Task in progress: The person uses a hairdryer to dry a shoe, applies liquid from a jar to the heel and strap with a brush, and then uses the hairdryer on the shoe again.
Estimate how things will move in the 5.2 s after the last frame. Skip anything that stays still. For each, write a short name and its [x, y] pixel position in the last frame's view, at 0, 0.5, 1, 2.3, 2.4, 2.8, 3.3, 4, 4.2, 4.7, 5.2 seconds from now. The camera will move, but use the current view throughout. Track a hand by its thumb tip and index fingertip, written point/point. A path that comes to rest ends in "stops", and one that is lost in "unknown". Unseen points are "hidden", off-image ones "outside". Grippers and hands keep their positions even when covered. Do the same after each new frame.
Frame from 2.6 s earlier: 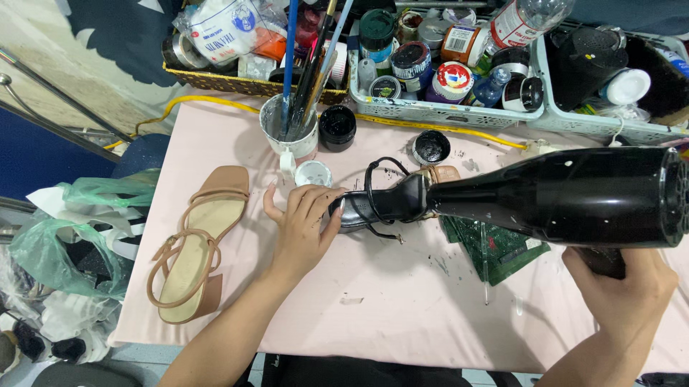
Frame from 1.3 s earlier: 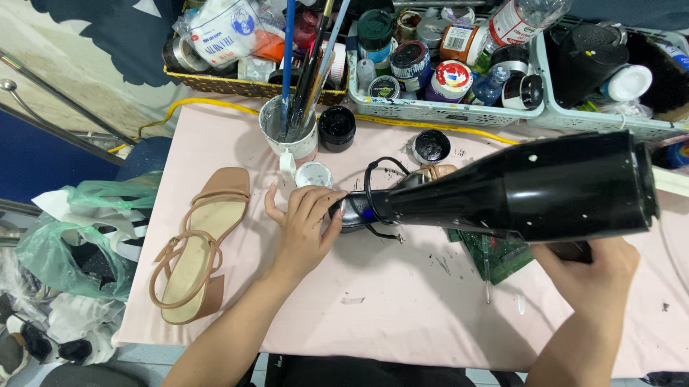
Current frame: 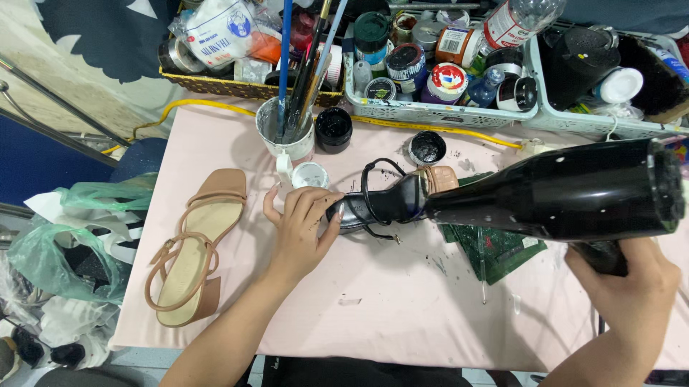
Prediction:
black hairdryer: [581, 193] [584, 181] [550, 195] [562, 224] [569, 233] [551, 307] [525, 319] [510, 321] [524, 318] [512, 307] [509, 305]
left hand: [339, 216]/[340, 196] [345, 223]/[341, 202] [341, 230]/[339, 198] [343, 234]/[338, 196] [341, 229]/[336, 193] [339, 218]/[331, 188] [335, 208]/[326, 187] [335, 209]/[327, 191] [334, 208]/[327, 190] [328, 204]/[327, 190] [329, 205]/[327, 191]
right hand: [569, 245]/[595, 229] [567, 240]/[592, 223] [536, 242]/[559, 231] [542, 250]/[570, 237] [541, 248]/[580, 236] [567, 267]/[612, 262] [558, 275]/[604, 271] [537, 279]/[581, 275] [534, 279]/[577, 275] [532, 279]/[574, 276] [528, 275]/[569, 271]

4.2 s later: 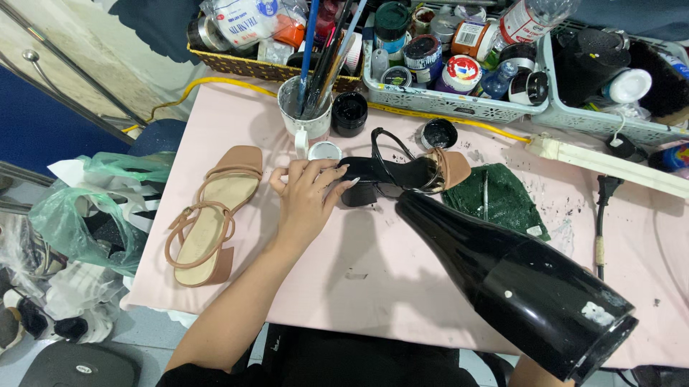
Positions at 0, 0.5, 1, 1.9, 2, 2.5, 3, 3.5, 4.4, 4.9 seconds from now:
black hairdryer: [527, 292] [516, 282] [514, 280] [530, 270] [528, 267] [580, 264] [617, 208] [618, 217] [612, 208] [612, 208]
partly black-painted sandal: [398, 174] [398, 173] [398, 175] [398, 174] [399, 174] [400, 177] [399, 183] [406, 189] [394, 195] [391, 193]
thin clear-handled paintbrush: [484, 206] [484, 206] [484, 206] [484, 206] [484, 206] [484, 206] [484, 206] [484, 206] [542, 184] [510, 104]
left hand: [350, 185]/[344, 168] [344, 180]/[344, 167] [345, 181]/[345, 168] [342, 180]/[345, 168] [341, 181]/[345, 170] [343, 181]/[344, 174] [359, 207]/[347, 165] [360, 219]/[356, 168] [350, 228]/[350, 181] [352, 225]/[345, 180]
right hand: [538, 260]/[579, 255] [536, 261]/[577, 256] [532, 257]/[572, 252] [538, 250]/[581, 245] [538, 250]/[581, 244] [573, 249]/[622, 247] [578, 253]/[595, 254] [604, 259]/[636, 259] [535, 199]/[528, 187] [484, 121]/[488, 118]

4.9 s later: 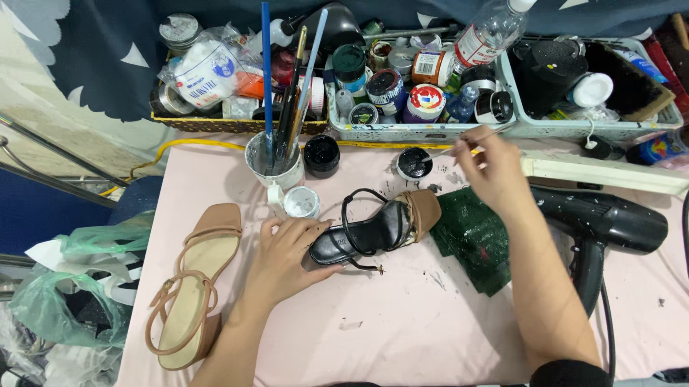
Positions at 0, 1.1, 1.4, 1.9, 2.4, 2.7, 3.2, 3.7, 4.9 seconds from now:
thin clear-handled paintbrush: [474, 142] [479, 155] [460, 159] [462, 158] [538, 169] [515, 243] [477, 270] [465, 274] [466, 282]
right hand: [457, 146]/[460, 143] [450, 158]/[455, 154] [443, 165]/[448, 158] [445, 166]/[448, 156] [531, 169]/[527, 170] [496, 237]/[506, 234] [445, 259]/[456, 258] [440, 260]/[451, 260] [436, 265]/[449, 266]

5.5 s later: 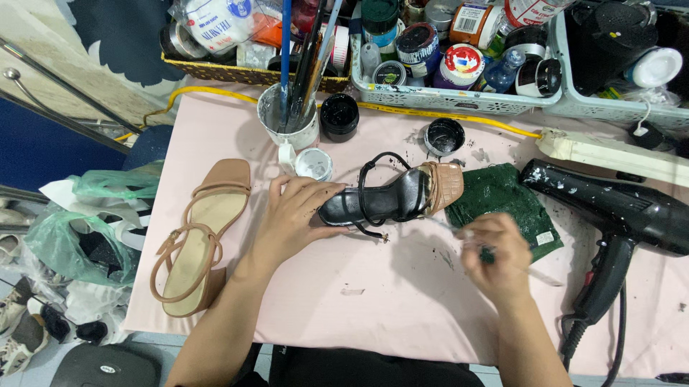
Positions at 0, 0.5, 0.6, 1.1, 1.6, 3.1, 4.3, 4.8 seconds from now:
thin clear-handled paintbrush: [487, 248] [500, 243] [510, 242] [487, 260] [492, 260] [494, 243] [496, 234] [492, 236]
right hand: [465, 230]/[481, 234] [479, 225]/[492, 232] [485, 224]/[497, 231] [464, 235]/[479, 241] [468, 234]/[482, 240] [473, 223]/[484, 226] [478, 214]/[487, 219] [474, 221]/[484, 227]

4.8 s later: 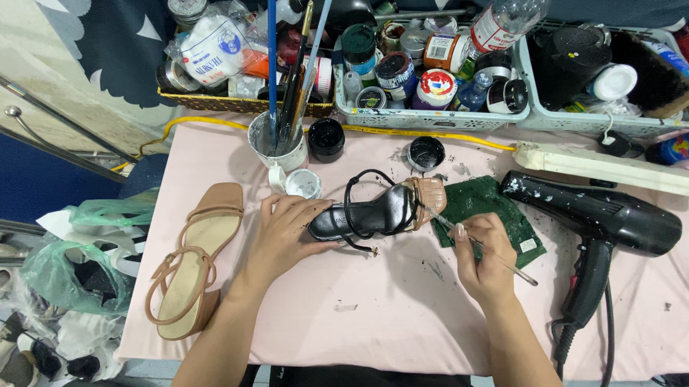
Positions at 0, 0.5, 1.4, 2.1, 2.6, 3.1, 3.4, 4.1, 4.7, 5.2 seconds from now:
thin clear-handled paintbrush: [477, 242] [508, 247] [495, 248] [484, 243] [495, 241] [478, 250] [517, 237] [481, 235] [488, 248] [482, 242]
right hand: [459, 229]/[469, 233] [499, 231]/[507, 238] [477, 228]/[482, 236] [472, 229]/[479, 236] [474, 227]/[480, 235] [464, 230]/[472, 237] [510, 221]/[517, 228] [468, 220]/[478, 227] [469, 220]/[480, 228] [472, 225]/[478, 230]

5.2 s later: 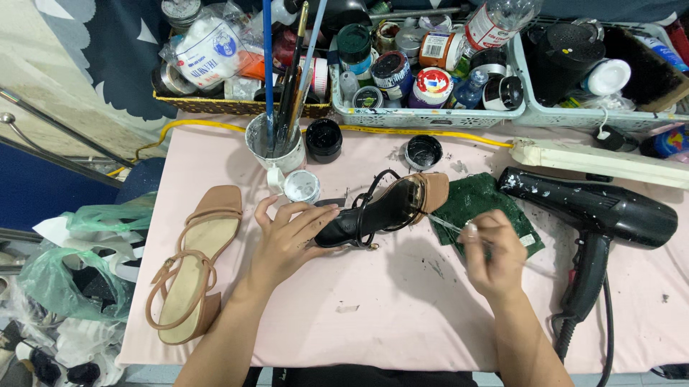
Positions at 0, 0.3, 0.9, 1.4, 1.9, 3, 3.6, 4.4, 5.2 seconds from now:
thin clear-handled paintbrush: [482, 240] [508, 172] [476, 141] [492, 145] [476, 180] [471, 189] [467, 187] [476, 188] [502, 177]
right hand: [472, 223]/[478, 228] [496, 165]/[503, 165] [449, 142]/[459, 142] [475, 142]/[483, 145] [452, 175]/[463, 176] [453, 185]/[464, 184] [446, 182]/[457, 181] [457, 181]/[467, 181] [486, 165]/[493, 170]

